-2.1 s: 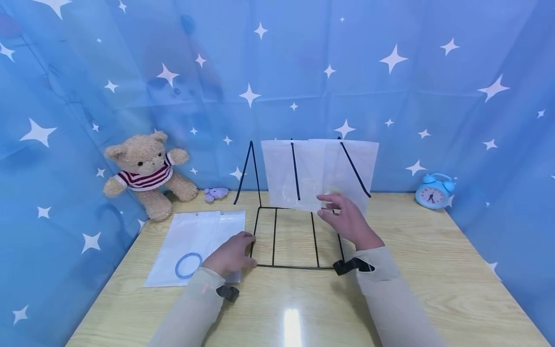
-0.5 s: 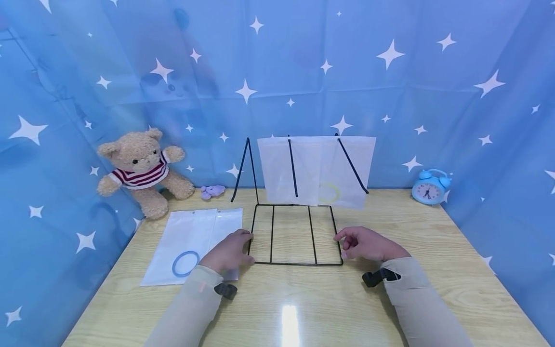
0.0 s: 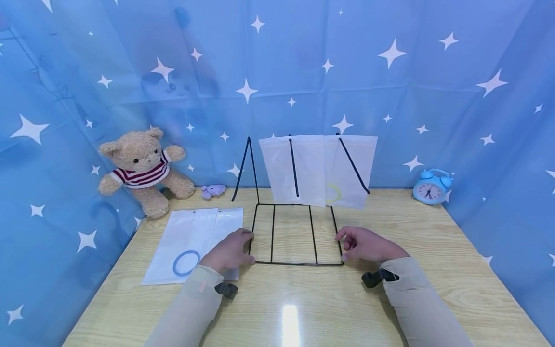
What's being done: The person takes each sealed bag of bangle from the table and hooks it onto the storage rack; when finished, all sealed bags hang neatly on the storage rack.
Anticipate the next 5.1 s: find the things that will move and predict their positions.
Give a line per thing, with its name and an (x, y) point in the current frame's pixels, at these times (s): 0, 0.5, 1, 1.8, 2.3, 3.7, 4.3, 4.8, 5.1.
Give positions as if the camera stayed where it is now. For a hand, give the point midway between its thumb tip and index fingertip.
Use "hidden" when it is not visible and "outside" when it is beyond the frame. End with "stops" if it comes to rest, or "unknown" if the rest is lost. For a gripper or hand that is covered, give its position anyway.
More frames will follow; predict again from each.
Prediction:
sealed bag with blue bangle: (180, 247) (180, 247) (180, 247) (180, 247) (188, 244) (192, 243) (208, 236) (211, 228) (213, 225)
left hand: (261, 248) (262, 247) (251, 229) (189, 218) (176, 232) (172, 238) (188, 234) (195, 229) (196, 226)

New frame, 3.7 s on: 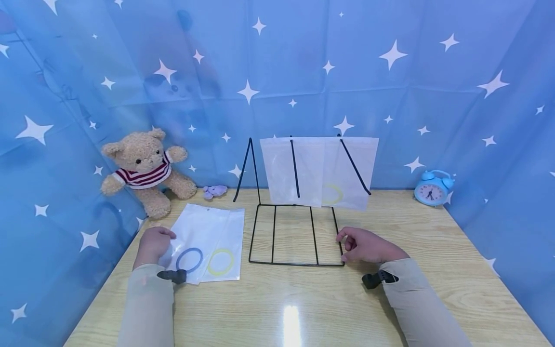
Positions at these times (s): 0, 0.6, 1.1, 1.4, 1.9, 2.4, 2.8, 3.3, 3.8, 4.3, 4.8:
sealed bag with blue bangle: (193, 243) (209, 236) (213, 228) (215, 225) (217, 219) (218, 217) (217, 217) (212, 225) (219, 228) (222, 226) (226, 221)
left hand: (174, 238) (190, 235) (196, 230) (197, 227) (196, 221) (198, 217) (199, 215) (197, 217) (202, 218) (204, 218) (207, 216)

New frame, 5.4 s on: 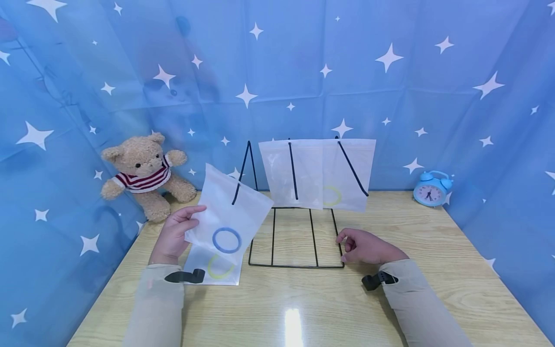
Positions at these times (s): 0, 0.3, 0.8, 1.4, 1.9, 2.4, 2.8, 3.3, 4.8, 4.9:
sealed bag with blue bangle: (228, 215) (230, 210) (236, 207) (241, 211) (242, 212) (242, 211) (242, 208) (242, 203) (243, 186) (243, 184)
left hand: (209, 213) (210, 210) (217, 218) (232, 230) (235, 235) (234, 233) (233, 231) (231, 226) (231, 214) (231, 215)

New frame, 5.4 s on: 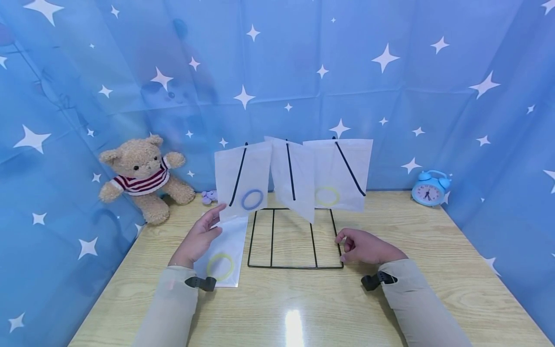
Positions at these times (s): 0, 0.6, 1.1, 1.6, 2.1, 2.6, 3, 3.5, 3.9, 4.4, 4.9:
sealed bag with yellow bangle: (219, 251) (219, 251) (219, 251) (219, 251) (219, 251) (219, 251) (219, 251) (219, 251) (219, 251) (211, 238) (211, 239)
left hand: (229, 217) (220, 219) (201, 224) (194, 232) (193, 233) (194, 237) (196, 238) (200, 243) (201, 250) (202, 255) (202, 255)

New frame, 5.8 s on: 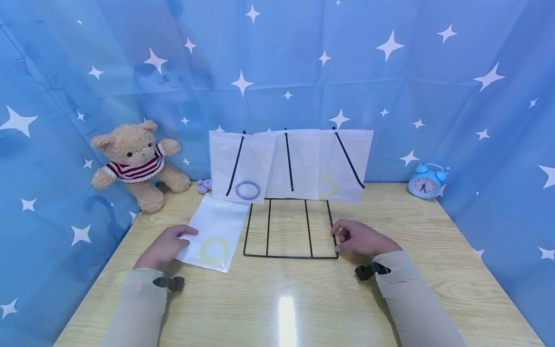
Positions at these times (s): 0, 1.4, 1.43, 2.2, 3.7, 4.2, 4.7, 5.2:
sealed bag with yellow bangle: (213, 232) (198, 209) (198, 209) (195, 206) (182, 199) (179, 199) (176, 199) (186, 202)
left hand: (198, 237) (185, 223) (185, 222) (182, 221) (173, 218) (172, 219) (172, 219) (178, 218)

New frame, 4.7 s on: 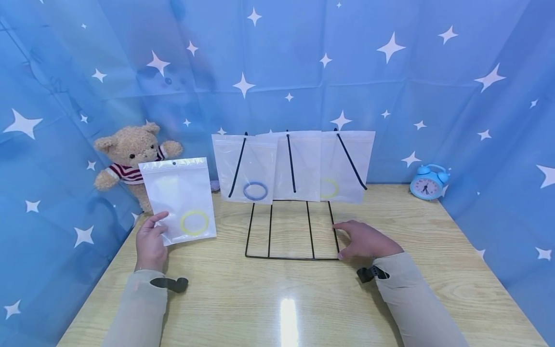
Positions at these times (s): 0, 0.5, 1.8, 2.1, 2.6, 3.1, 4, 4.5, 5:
sealed bag with yellow bangle: (179, 200) (188, 204) (214, 206) (222, 209) (234, 214) (248, 219) (267, 228) (272, 227) (276, 226)
left hand: (174, 220) (180, 219) (199, 221) (206, 223) (216, 226) (226, 230) (241, 237) (244, 238) (246, 237)

